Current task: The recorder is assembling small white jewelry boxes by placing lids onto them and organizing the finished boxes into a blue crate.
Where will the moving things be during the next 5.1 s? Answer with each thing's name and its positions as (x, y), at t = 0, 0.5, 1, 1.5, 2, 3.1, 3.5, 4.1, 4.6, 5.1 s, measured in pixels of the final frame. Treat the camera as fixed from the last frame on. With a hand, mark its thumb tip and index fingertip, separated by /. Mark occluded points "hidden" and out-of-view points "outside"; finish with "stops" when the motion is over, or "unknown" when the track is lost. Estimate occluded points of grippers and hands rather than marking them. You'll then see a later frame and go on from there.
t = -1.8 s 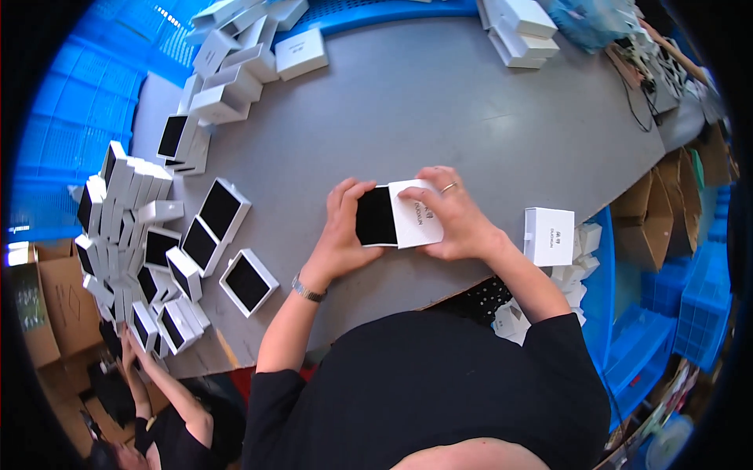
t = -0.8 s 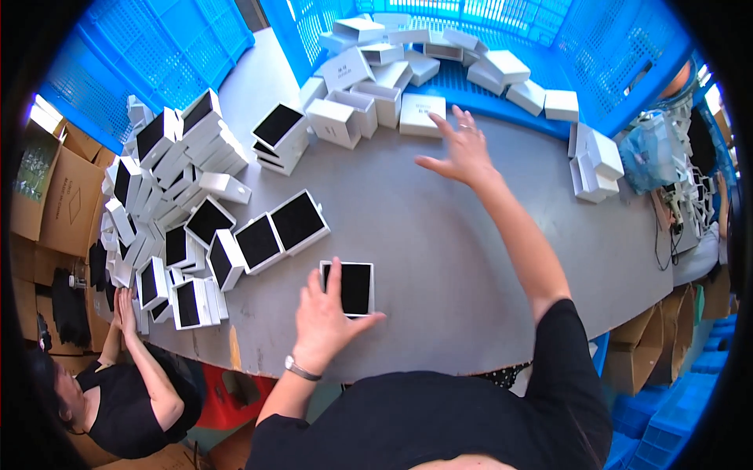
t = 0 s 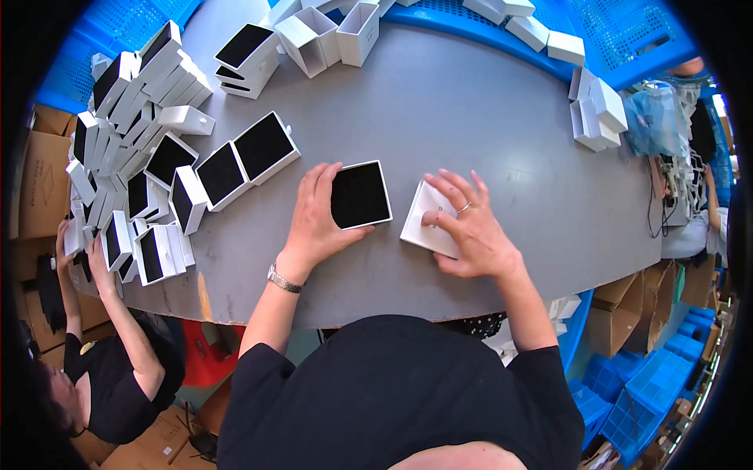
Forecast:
white box tray with black insert: (360, 195) (374, 222) hidden hidden hidden hidden hidden hidden hidden hidden
white printed box sleeve: (431, 220) (422, 225) (474, 246) hidden hidden (558, 286) stops
white box tray with black insert: (266, 147) (266, 147) (266, 147) (336, 183) (352, 216) (333, 226) hidden hidden hidden hidden
white printed box sleeve: (359, 32) (359, 32) (359, 32) (359, 33) (344, 144) (374, 205) (365, 212) (473, 241) stops
white box tray with black insert: (221, 175) (221, 175) (221, 175) (221, 175) (221, 175) (221, 175) (221, 175) (283, 183) (300, 211) (299, 230)
white printed box sleeve: (302, 45) (302, 45) (302, 45) (302, 45) (302, 45) (302, 45) (302, 45) (308, 70) (336, 190) (353, 196)
left hand: (364, 222)/(339, 162) (373, 253)/(372, 187) (373, 214)/(370, 159) (351, 185)/(311, 154) (360, 232)/(329, 178) (333, 254)/(330, 193) (383, 236)/(334, 157) (303, 209)/(271, 163) (322, 236)/(290, 182) (314, 255)/(277, 212)
right hand: (438, 251)/(429, 220) (434, 253)/(422, 228) (477, 275)/(466, 229) (353, 59)/(357, 20) (387, 188)/(381, 177) (389, 230)/(358, 195) (375, 244)/(349, 200) (322, 60)/(304, 47) (380, 213)/(359, 178) (379, 231)/(348, 165)

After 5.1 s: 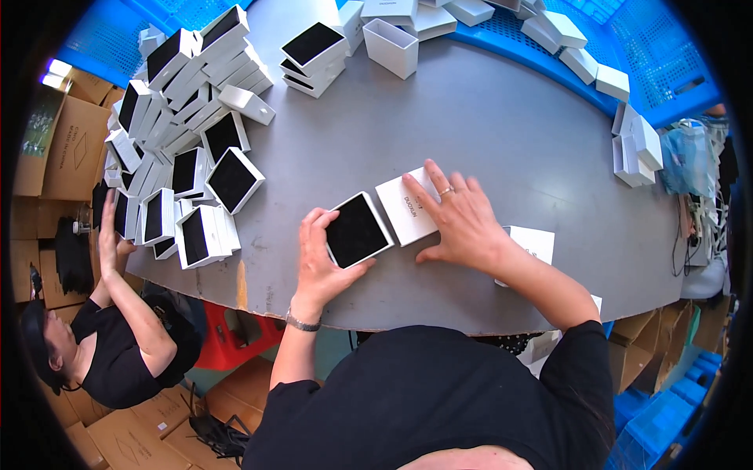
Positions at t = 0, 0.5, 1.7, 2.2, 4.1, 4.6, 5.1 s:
white box tray with black insert: (356, 230) (381, 224) hidden hidden hidden hidden hidden
white printed box sleeve: (412, 206) (420, 214) (448, 228) hidden hidden hidden hidden
white box tray with black insert: (234, 180) (234, 180) (234, 180) (296, 193) hidden hidden hidden
white printed box sleeve: (391, 48) (391, 48) (391, 48) (396, 58) (578, 302) stops
white box tray with black insert: (225, 136) (225, 136) (225, 136) (225, 136) (276, 160) (344, 198) (393, 190)
white box tray with black insert: (314, 46) (314, 46) (314, 46) (314, 46) (314, 46) (346, 69) (479, 227)
left hand: (364, 257)/(335, 211) (381, 253)/(371, 199) (360, 179)/(335, 145) (340, 216)/(322, 178) (295, 179)/(258, 148) (322, 188)/(306, 168) (394, 203)/(368, 160)
right hand: (430, 242)/(411, 175) (427, 243)/(400, 180) (450, 252)/(431, 203) (421, 87)/(413, 60) (511, 238)/(524, 198) (365, 101)/(351, 64) (468, 270)/(461, 236)

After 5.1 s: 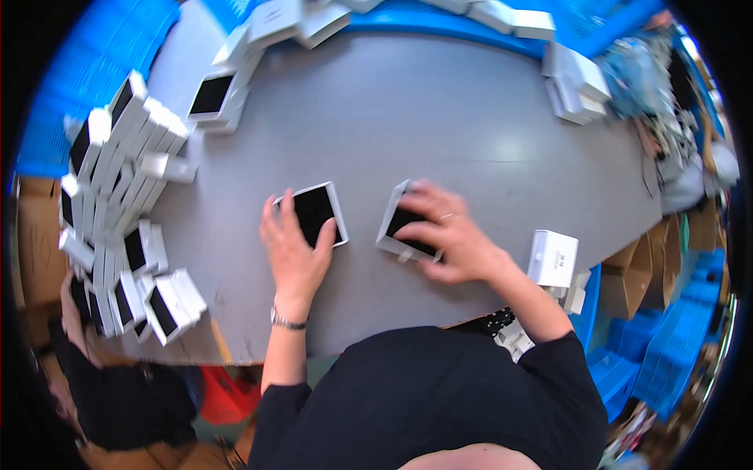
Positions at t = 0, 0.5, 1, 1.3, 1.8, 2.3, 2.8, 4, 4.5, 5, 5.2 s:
white box tray with black insert: (315, 215) (268, 221) stops
white box tray with black insert: (412, 223) (379, 246) (347, 227) (356, 254) (358, 261) (369, 259) (368, 267) hidden hidden hidden hidden
white box tray with black insert: (214, 96) (214, 96) (214, 96) (214, 96) (214, 96) (214, 96) (214, 96) (214, 96) (207, 109) (390, 228) (396, 224)
white printed box sleeve: (585, 76) (576, 72) (477, 230) (466, 232) (442, 245) (436, 260) (451, 263) hidden hidden hidden hidden
white printed box sleeve: (560, 65) (557, 64) (470, 132) (470, 132) (470, 132) (470, 132) (470, 132) (470, 132) (444, 109) (471, 220) (468, 232)
white printed box sleeve: (573, 103) (565, 106) (436, 126) stops
left hand: (322, 227)/(282, 195) (386, 274)/(384, 233) (364, 262)/(360, 224) (361, 280)/(367, 243) (355, 291)/(337, 234) (359, 284)/(355, 224) (359, 292)/(360, 230) (370, 197)/(350, 161) (225, 124)/(183, 110) (343, 238)/(393, 209) (365, 260)/(399, 216)
right hand: (417, 268)/(397, 238) (551, 80)/(570, 60) (465, 269)/(449, 221) (470, 243)/(466, 219) (442, 249)/(446, 193) (431, 280)/(401, 232) (426, 287)/(396, 244) (554, 316)/(576, 304) (425, 147)/(428, 103) (473, 260)/(459, 226) (463, 265)/(450, 237)

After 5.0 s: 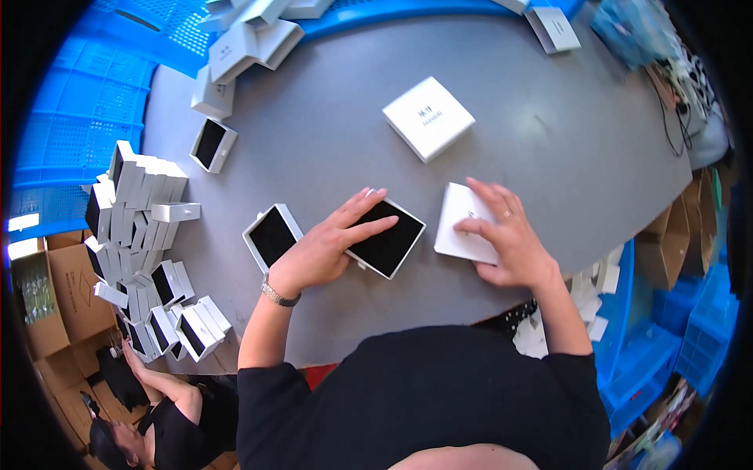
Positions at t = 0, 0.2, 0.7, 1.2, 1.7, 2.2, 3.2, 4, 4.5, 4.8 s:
white box tray with black insert: (273, 237) (273, 237) (273, 237) (273, 237) (273, 237) (334, 238) (363, 250) hidden hidden hidden
white box tray with black insert: (386, 237) (391, 231) (399, 259) (408, 269) hidden hidden hidden hidden hidden hidden
white box tray with black insert: (213, 145) (213, 145) (213, 145) (213, 145) (213, 145) (213, 145) (213, 145) (221, 140) (271, 194) (334, 190)
white printed box sleeve: (468, 223) (466, 236) (454, 259) (454, 269) (527, 291) hidden hidden hidden hidden hidden
white printed box sleeve: (428, 117) (428, 117) (428, 117) (428, 117) (428, 117) (423, 137) (404, 230) hidden hidden hidden
white printed box sleeve: (278, 43) (278, 43) (278, 43) (278, 43) (278, 43) (278, 43) (278, 43) (278, 43) (422, 160) (406, 201)
left hand: (347, 248)/(390, 216) (370, 268)/(397, 222) (394, 286)/(408, 253) (421, 299)/(395, 209) (353, 260)/(341, 219) (351, 277)/(305, 242) (375, 271)/(329, 202) (254, 138)/(226, 142) (298, 221)/(277, 199) (347, 219)/(324, 185)
right hand: (482, 261)/(461, 227) (472, 266)/(453, 239) (465, 275)/(442, 253) (460, 286)/(441, 266) (524, 315)/(533, 275) (432, 188)/(431, 122) (417, 252)/(383, 204) (335, 67)/(302, 49) (410, 147)/(375, 134) (426, 231)/(399, 171)

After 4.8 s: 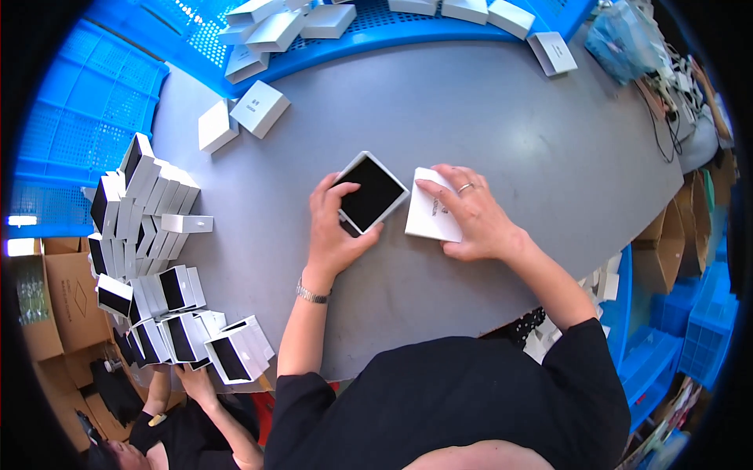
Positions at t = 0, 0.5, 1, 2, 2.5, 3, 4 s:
white box tray with black insert: (369, 193) (393, 274) hidden hidden hidden hidden hidden
white printed box sleeve: (434, 206) (438, 261) (456, 283) hidden hidden hidden hidden
white printed box sleeve: (218, 126) (218, 126) (218, 126) (429, 191) (449, 294) (464, 300) (553, 331)
white box tray with black insert: (232, 357) (232, 357) (232, 357) (248, 362) (407, 330) (419, 310) hidden
white box tray with black insert: hidden (259, 357) (259, 357) (259, 334) (299, 270) (299, 270) (311, 274)
left hand: (372, 226)/(351, 192) (390, 298)/(392, 250) (380, 229)/(341, 179) (278, 368)/(235, 365) (359, 329)/(385, 307) (422, 330)/(413, 281) (338, 293)/(305, 266)
right hand: (450, 235)/(426, 177) (454, 281)/(416, 239) (472, 312)/(447, 263) (450, 203)/(424, 139) (468, 296)/(436, 240) (477, 300)/(437, 263) (457, 226)/(414, 209)

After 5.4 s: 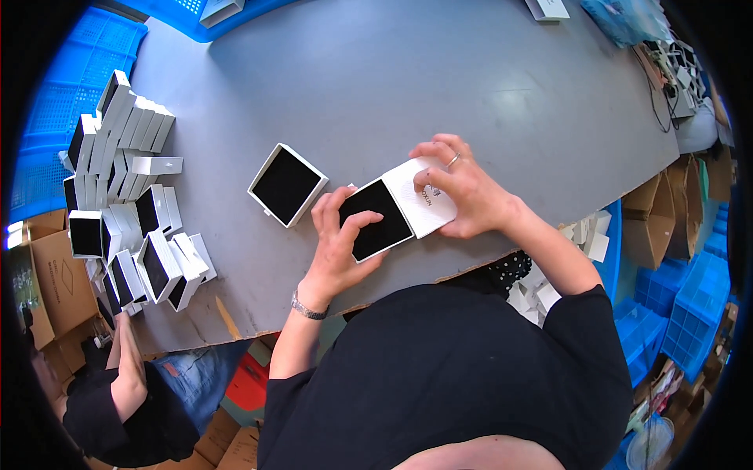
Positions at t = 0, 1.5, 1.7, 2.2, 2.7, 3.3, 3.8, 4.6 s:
white printed box sleeve: (421, 195) (434, 205) (536, 242) hidden hidden hidden hidden hidden
white box tray with black insert: (287, 184) (287, 184) (287, 184) (357, 162) (389, 126) (398, 165) (392, 166) (409, 186)
white printed box sleeve: (547, 9) (547, 9) (547, 9) outside (465, 116) (456, 158) (486, 159) (460, 172)
left hand: (378, 249)/(378, 216) (442, 243)/(410, 156) (338, 202)/(309, 152) (384, 200)/(337, 144) (389, 164)/(354, 99) (392, 199)/(392, 127) (375, 192)/(395, 124) (404, 221)/(413, 136)
right hand: (436, 216)/(421, 185) (432, 237)/(412, 189) (524, 250)/(530, 205) (528, 27)/outside (474, 152)/(466, 106) (464, 191)/(450, 148) (488, 196)/(479, 154) (463, 203)/(448, 165)

